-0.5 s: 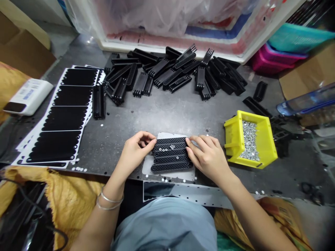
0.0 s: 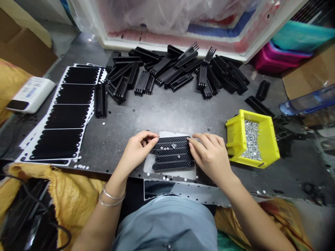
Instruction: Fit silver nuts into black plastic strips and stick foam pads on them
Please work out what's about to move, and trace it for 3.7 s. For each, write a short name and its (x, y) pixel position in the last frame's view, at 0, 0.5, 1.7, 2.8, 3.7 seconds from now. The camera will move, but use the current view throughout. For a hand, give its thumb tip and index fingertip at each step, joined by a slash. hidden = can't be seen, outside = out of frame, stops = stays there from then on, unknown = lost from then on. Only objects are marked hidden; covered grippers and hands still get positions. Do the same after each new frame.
left hand: (159, 139)/(160, 139) (159, 139)/(159, 138) (159, 144)/(163, 143) (155, 161)/(161, 145) (164, 170)/(158, 146)
right hand: (192, 144)/(187, 140) (180, 146)/(178, 147) (183, 158)/(187, 149) (184, 165)/(193, 151) (185, 169)/(189, 151)

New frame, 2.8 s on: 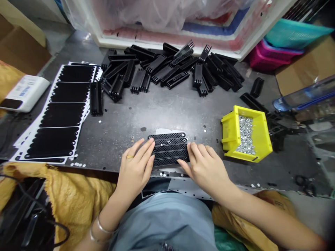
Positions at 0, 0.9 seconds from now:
left hand: (151, 157)/(157, 142) (160, 166)/(154, 142)

